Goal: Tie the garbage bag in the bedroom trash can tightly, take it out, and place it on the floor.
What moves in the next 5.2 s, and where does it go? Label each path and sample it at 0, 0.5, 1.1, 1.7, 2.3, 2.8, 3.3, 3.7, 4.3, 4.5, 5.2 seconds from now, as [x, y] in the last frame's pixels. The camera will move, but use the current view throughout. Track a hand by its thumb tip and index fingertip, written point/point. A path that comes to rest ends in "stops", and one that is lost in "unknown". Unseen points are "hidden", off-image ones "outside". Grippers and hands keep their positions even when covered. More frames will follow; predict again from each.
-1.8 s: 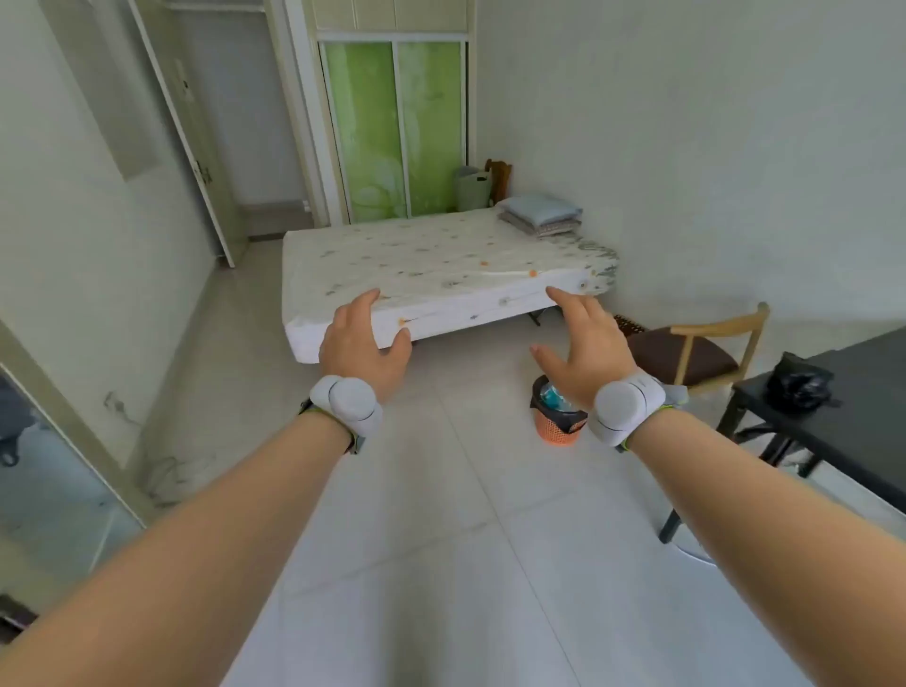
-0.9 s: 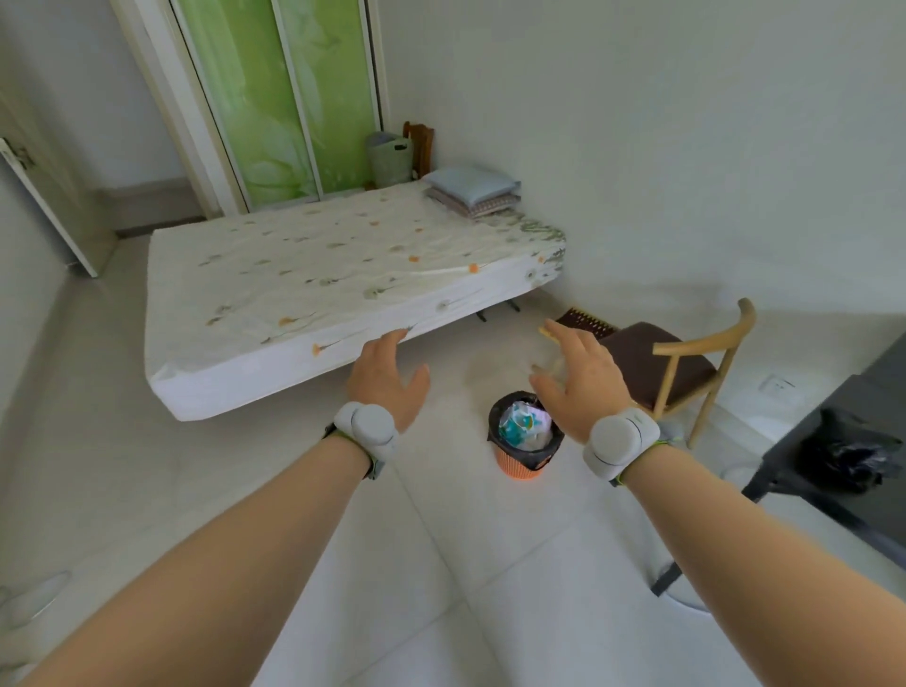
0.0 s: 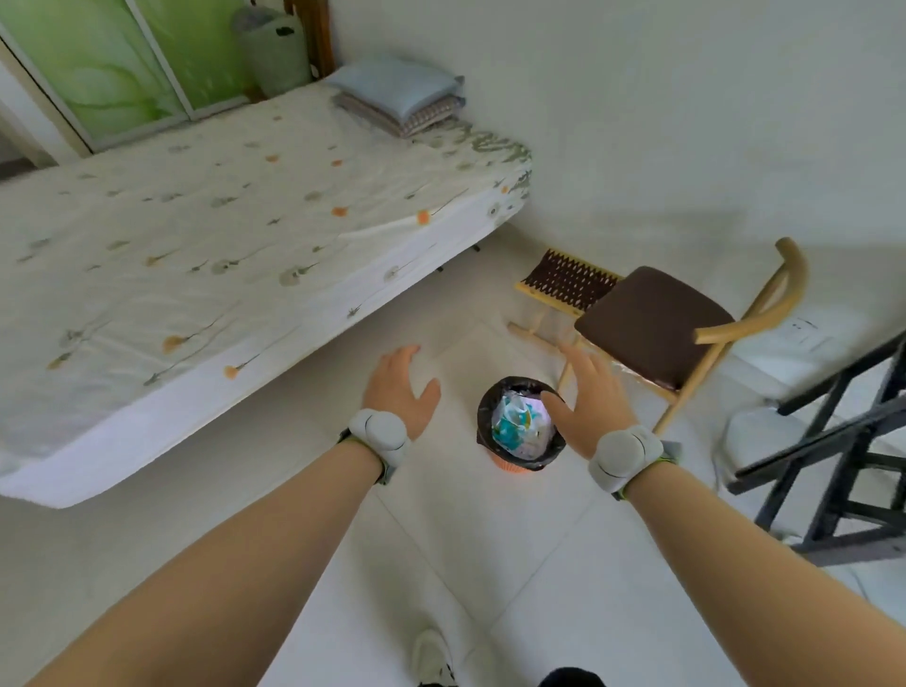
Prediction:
black garbage bag: [520, 424] [520, 424] [520, 424] [520, 424] [520, 424] [520, 424] [520, 424] [520, 424] [520, 424] [520, 424] [500, 427]
left hand: [435, 377]/[416, 343] [483, 381]/[472, 360] [488, 410]/[484, 396] [497, 386]/[495, 379] [523, 403]/[532, 390] [546, 421]/[556, 415] [546, 422]/[555, 415] [544, 424]/[553, 417] [544, 422]/[553, 414] [543, 444]/[550, 433] [547, 429]/[552, 409]
right hand: [542, 388]/[560, 339] [562, 386]/[576, 360] [543, 433]/[559, 421] [563, 429]/[565, 420] [562, 433]/[561, 426] [547, 446]/[544, 446] [554, 442]/[550, 442] [545, 446]/[544, 447] [543, 451]/[539, 449] [530, 462]/[525, 457] [557, 424]/[551, 425]

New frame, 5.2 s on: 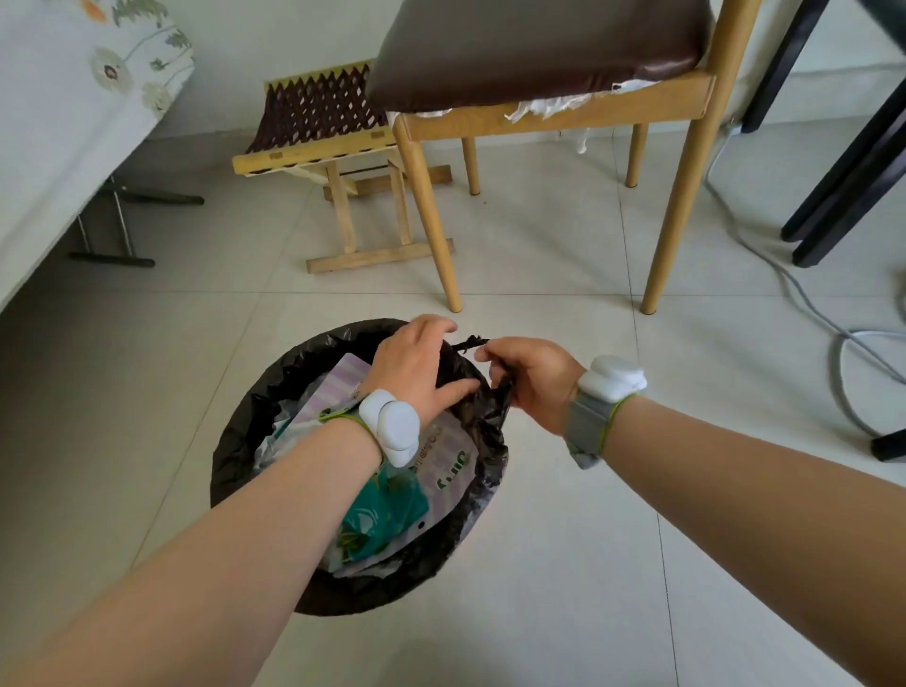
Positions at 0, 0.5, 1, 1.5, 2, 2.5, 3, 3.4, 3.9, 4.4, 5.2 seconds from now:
black garbage bag: [362, 465] [385, 478] [387, 490] [371, 492] [363, 484] [358, 493] [350, 479] [358, 477] [333, 466] [311, 469] [294, 405]
left hand: [475, 380]/[453, 324] [437, 329]/[437, 315] [387, 321]/[390, 319] [337, 327]/[338, 332] [287, 346]/[290, 353] [309, 389]/[291, 380] [302, 346]/[298, 353] [301, 345]/[293, 350] [224, 344]/[227, 360] [194, 376]/[203, 389] [219, 402]/[216, 428]
right hand: [487, 349]/[478, 363] [454, 340]/[456, 358] [461, 327]/[452, 338] [424, 314]/[423, 322] [395, 323]/[386, 325] [380, 316]/[353, 317] [334, 339]/[334, 278] [369, 332]/[374, 334] [390, 301]/[385, 299] [438, 313]/[427, 315] [423, 322]/[440, 338]

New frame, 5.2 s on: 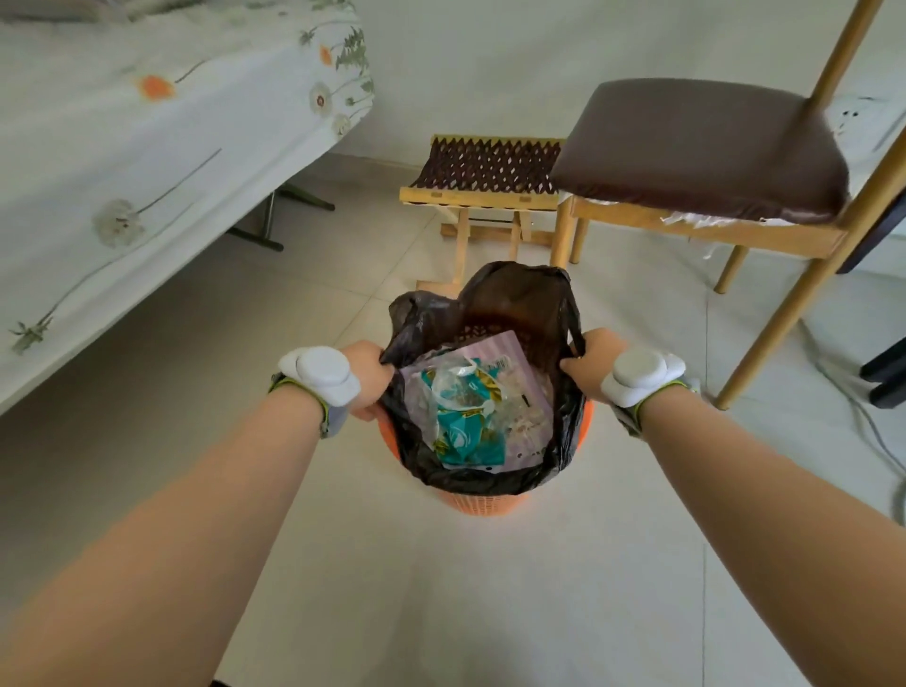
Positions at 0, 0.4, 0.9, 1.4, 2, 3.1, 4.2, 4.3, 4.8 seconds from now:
black garbage bag: [481, 390] [486, 385] [473, 376] [479, 384] [483, 391] [477, 413] [474, 423] [476, 425] [479, 432]
left hand: [395, 374]/[387, 393] [369, 296]/[395, 296] [441, 197]/[477, 175] [509, 281]/[512, 275] [538, 325]/[520, 271] [487, 296]/[504, 329] [442, 329]/[440, 366] [425, 344]/[425, 381] [427, 341]/[439, 375]
right hand: [562, 356]/[573, 373] [572, 268]/[592, 285] [472, 268]/[485, 250] [510, 242]/[509, 249] [517, 245]/[502, 218] [502, 336]/[477, 319] [548, 319]/[538, 338] [565, 328]/[554, 340] [536, 338]/[535, 359]

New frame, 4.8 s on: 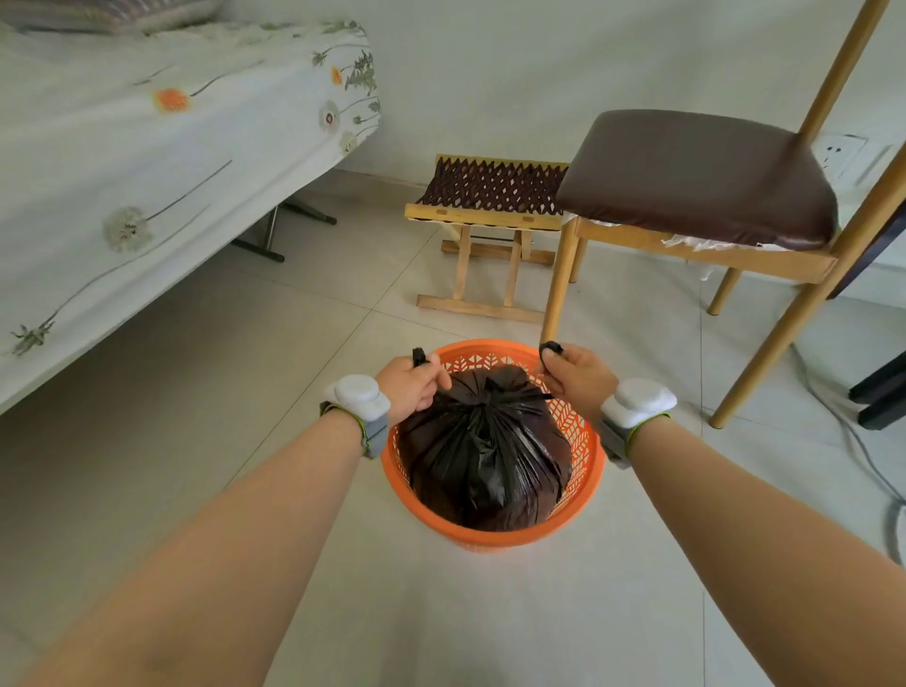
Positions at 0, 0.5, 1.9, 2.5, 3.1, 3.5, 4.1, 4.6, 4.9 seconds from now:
black garbage bag: [486, 445] [484, 447] [487, 454] [488, 456] [485, 458] stops
left hand: [435, 353]/[447, 387] [434, 365]/[448, 395] [483, 375]/[497, 393] [500, 377]/[498, 416] [477, 371]/[478, 400] [472, 370]/[472, 391] [476, 400]/[468, 393] [473, 400]/[482, 393] [480, 399]/[482, 398]
right hand: [542, 353]/[542, 373] [531, 392]/[541, 398] [531, 301]/[540, 295] [509, 360]/[497, 360] [501, 396]/[501, 384] [479, 399]/[484, 393] [487, 389]/[484, 386] [491, 399]/[484, 401] [490, 400]/[481, 406]

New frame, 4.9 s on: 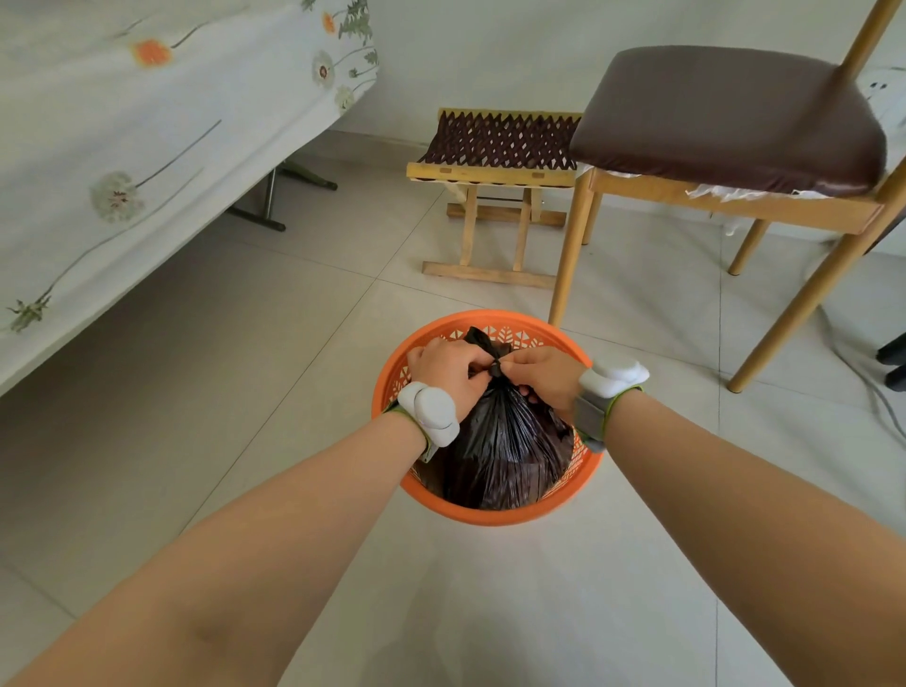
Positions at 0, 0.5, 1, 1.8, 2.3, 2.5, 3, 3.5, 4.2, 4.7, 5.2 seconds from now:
left hand: [490, 366]/[492, 366] [489, 359]/[471, 368] [462, 376]/[446, 390] [489, 383]/[476, 375] [483, 383]/[466, 374] [468, 371]/[464, 374] [455, 366]/[447, 381] [493, 357]/[503, 342] [484, 338]/[493, 353] [475, 330]/[477, 354] [463, 331]/[481, 356]
right hand: [501, 367]/[491, 373] [503, 367]/[503, 372] [524, 376]/[530, 381] [547, 376]/[539, 358] [551, 340]/[537, 348] [551, 336]/[528, 339] [560, 347]/[542, 353] [535, 303]/[545, 323] [494, 359]/[493, 350] [495, 354]/[491, 349] [493, 356]/[498, 361]

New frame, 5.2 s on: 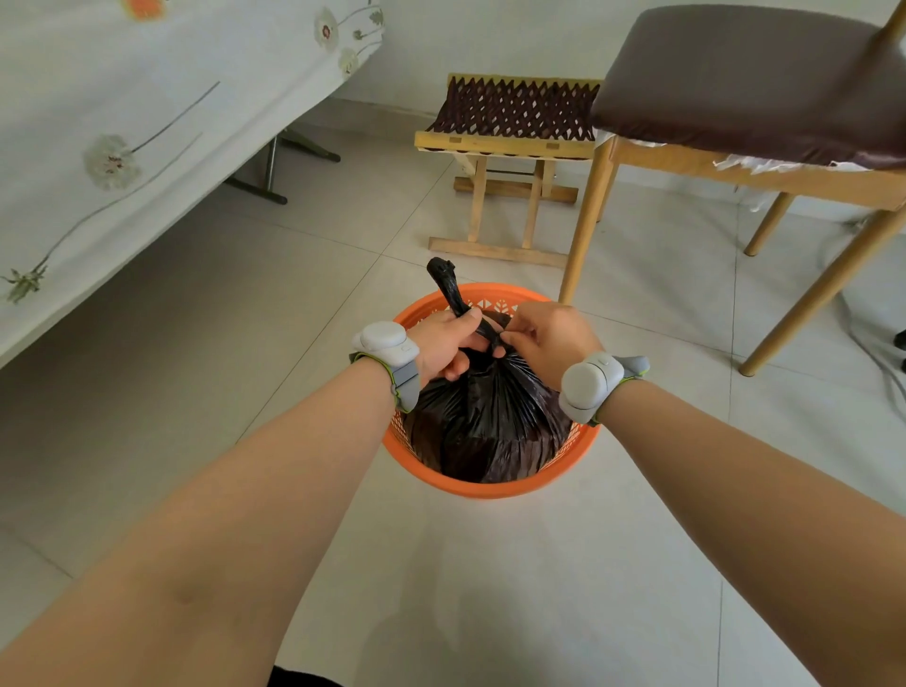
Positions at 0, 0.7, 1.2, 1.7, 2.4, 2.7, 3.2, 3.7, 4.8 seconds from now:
black garbage bag: [488, 409] [488, 407] [483, 402] [496, 401] [494, 399] [496, 397] [495, 374] [429, 253] [245, 462]
left hand: [475, 307]/[492, 334] [487, 344]/[475, 330] [479, 336]/[485, 323] [501, 341]/[493, 342] [461, 351]/[452, 358] [511, 368]/[493, 335] [488, 303]/[472, 306] [392, 109]/[362, 126] [224, 393]/[200, 375]
right hand: [506, 334]/[510, 339] [500, 328]/[498, 325] [501, 335]/[490, 339] [512, 343]/[500, 340] [525, 348]/[532, 339] [523, 349]/[527, 338] [545, 327]/[545, 297] [505, 222]/[530, 179] [326, 395]/[320, 339]

